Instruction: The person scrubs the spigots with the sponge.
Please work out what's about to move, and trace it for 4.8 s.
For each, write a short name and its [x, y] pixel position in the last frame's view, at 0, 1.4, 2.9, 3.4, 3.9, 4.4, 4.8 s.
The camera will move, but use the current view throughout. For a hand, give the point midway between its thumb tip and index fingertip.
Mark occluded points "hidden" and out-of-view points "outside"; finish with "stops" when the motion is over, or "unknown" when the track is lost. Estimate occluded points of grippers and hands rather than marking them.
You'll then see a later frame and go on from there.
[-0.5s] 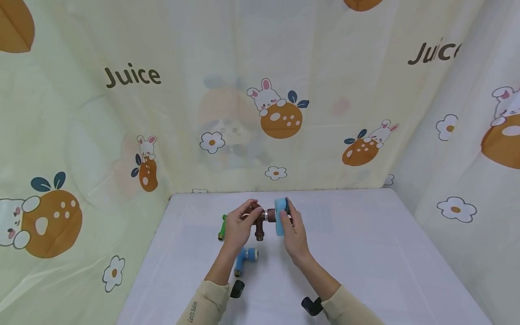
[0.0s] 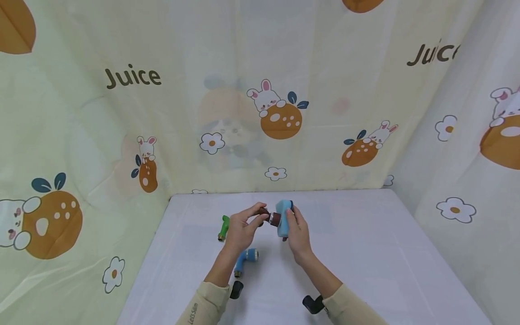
brown spigot: [266, 217] [261, 225] [274, 228] [273, 224] [265, 225] [267, 249] [264, 253]
blue sponge: [284, 218] [273, 215] [282, 216] [286, 217] [289, 217] [286, 219] [284, 221]
left hand: [276, 209] [269, 210] [287, 223] [283, 221] [275, 217] [277, 236] [274, 239]
right hand: [295, 205] [281, 209] [289, 213] [296, 212] [298, 210] [294, 211] [292, 213]

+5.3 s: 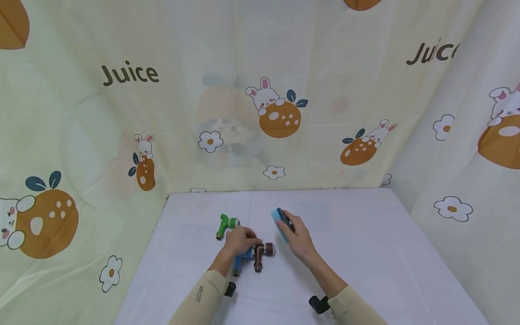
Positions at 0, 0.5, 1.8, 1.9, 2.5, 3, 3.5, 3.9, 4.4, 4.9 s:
green spigot: [225, 224] [225, 224] [235, 217] [237, 214] [257, 205] [266, 207] [267, 210] [266, 210] [266, 217] [271, 220]
blue sponge: [282, 222] [281, 222] [279, 223] [279, 223] [283, 220] [281, 215] [277, 213] [280, 212] [281, 208] [286, 202]
left hand: [268, 237] [265, 235] [249, 215] [251, 209] [268, 205] [273, 207] [277, 209] [278, 211] [280, 215] [283, 219]
right hand: [288, 213] [287, 213] [286, 215] [285, 215] [288, 212] [288, 210] [288, 211] [285, 211] [285, 207] [290, 201]

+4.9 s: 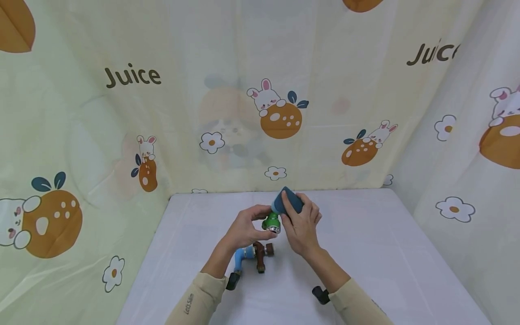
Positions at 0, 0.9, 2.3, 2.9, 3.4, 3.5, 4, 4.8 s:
green spigot: [272, 220] [263, 211] [264, 210] [272, 218] [272, 214] [272, 214] [272, 213] [269, 207]
blue sponge: [287, 202] [279, 214] [281, 218] [282, 210] [285, 207] [285, 208] [289, 208] [293, 211]
left hand: [284, 220] [280, 213] [275, 210] [283, 216] [283, 216] [283, 216] [282, 216] [275, 208]
right hand: [292, 202] [284, 215] [288, 217] [287, 205] [289, 201] [290, 201] [294, 203] [302, 203]

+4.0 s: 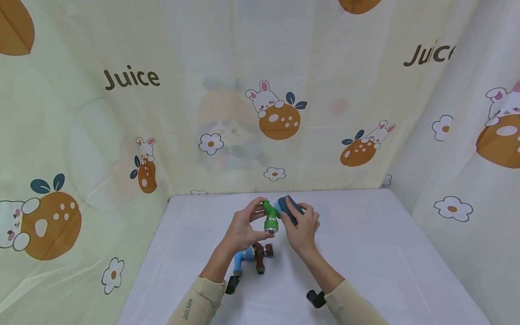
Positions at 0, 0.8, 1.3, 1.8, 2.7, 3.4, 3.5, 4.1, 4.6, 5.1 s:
green spigot: [271, 214] [268, 208] [262, 205] [265, 208] [273, 211] [263, 204] [259, 200] [255, 200] [256, 205] [251, 201]
blue sponge: [288, 209] [292, 212] [280, 215] [282, 209] [289, 214] [291, 211] [291, 209] [274, 215] [275, 217] [280, 212]
left hand: [281, 217] [274, 208] [270, 205] [276, 209] [280, 213] [267, 202] [264, 200] [264, 199] [266, 202] [257, 197]
right hand: [292, 203] [301, 204] [286, 214] [285, 207] [297, 204] [298, 202] [297, 203] [280, 216] [280, 216] [285, 211]

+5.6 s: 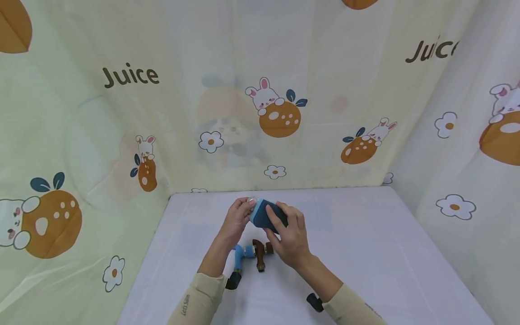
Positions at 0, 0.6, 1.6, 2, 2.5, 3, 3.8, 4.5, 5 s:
green spigot: [252, 204] [255, 213] [262, 209] [263, 209] [265, 210] [264, 210] [261, 209] [269, 203] [265, 212]
blue sponge: [267, 215] [274, 214] [279, 211] [280, 210] [283, 209] [287, 206] [286, 209] [274, 216] [279, 213]
left hand: [263, 200] [269, 209] [273, 204] [274, 204] [275, 205] [271, 203] [262, 197] [272, 202] [274, 205]
right hand: [274, 216] [279, 215] [284, 213] [285, 212] [289, 211] [293, 208] [292, 207] [281, 215] [283, 212]

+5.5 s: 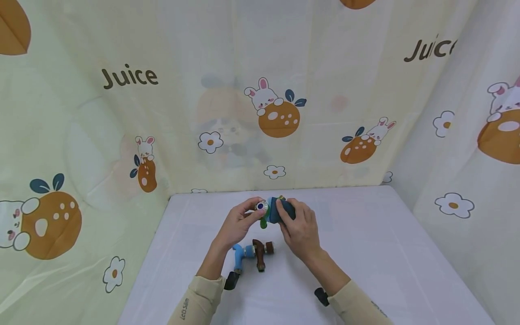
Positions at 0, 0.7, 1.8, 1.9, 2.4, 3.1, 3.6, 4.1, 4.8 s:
green spigot: [265, 213] [267, 215] [263, 205] [264, 205] [267, 205] [273, 205] [274, 206] [275, 210] [267, 207]
blue sponge: [281, 211] [292, 206] [276, 218] [277, 218] [279, 212] [282, 214] [282, 218] stops
right hand: [286, 210] [299, 205] [281, 217] [281, 216] [286, 209] [288, 204] [288, 207] [291, 209] [286, 211]

